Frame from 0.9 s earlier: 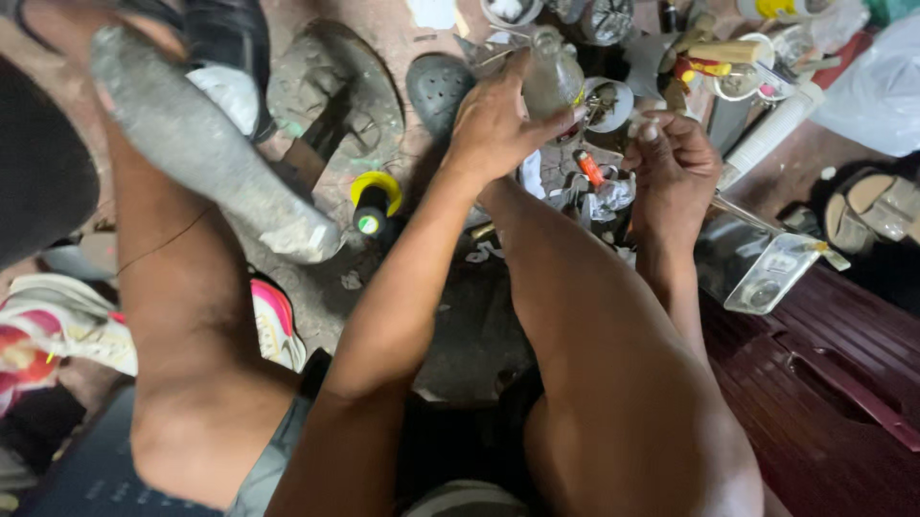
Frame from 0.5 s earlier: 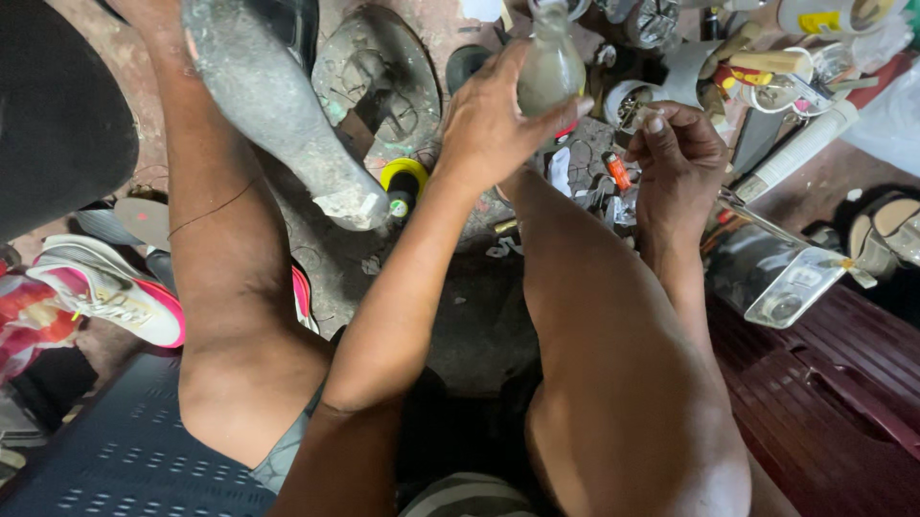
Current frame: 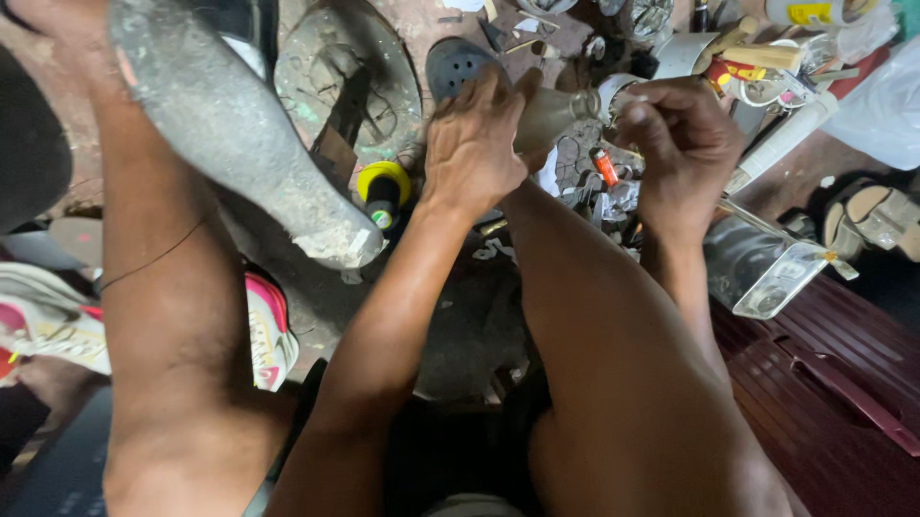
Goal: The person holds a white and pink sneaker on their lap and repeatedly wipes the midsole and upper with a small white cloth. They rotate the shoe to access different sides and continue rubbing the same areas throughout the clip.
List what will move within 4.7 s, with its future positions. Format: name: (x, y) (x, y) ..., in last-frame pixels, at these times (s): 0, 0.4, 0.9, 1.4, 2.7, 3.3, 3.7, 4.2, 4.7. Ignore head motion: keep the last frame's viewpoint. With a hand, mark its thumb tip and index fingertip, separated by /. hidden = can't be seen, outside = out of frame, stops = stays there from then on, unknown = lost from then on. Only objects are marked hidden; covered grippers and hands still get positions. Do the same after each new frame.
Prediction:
clear glass bottle: (540, 119) (545, 127) (542, 147) (541, 152) (540, 156) (541, 156) (541, 158) (549, 151) (470, 34)
small white cloth: (622, 109) (606, 110) (606, 119) (595, 127) (585, 131) (587, 132) (587, 135) (606, 131) (648, 121)
left hand: (527, 152)/(534, 68) (525, 164)/(541, 80) (531, 191)/(539, 109) (531, 194)/(540, 110) (528, 201)/(529, 123) (531, 203)/(527, 133) (529, 203)/(527, 131) (536, 188)/(547, 110) (497, 60)/(459, 6)
right hand: (632, 109)/(637, 100) (608, 116)/(611, 104) (609, 120)/(608, 109) (601, 127)/(596, 118) (591, 129)/(588, 121) (592, 131)/(590, 122) (592, 132)/(588, 123) (611, 127)/(608, 124) (674, 117)/(657, 125)

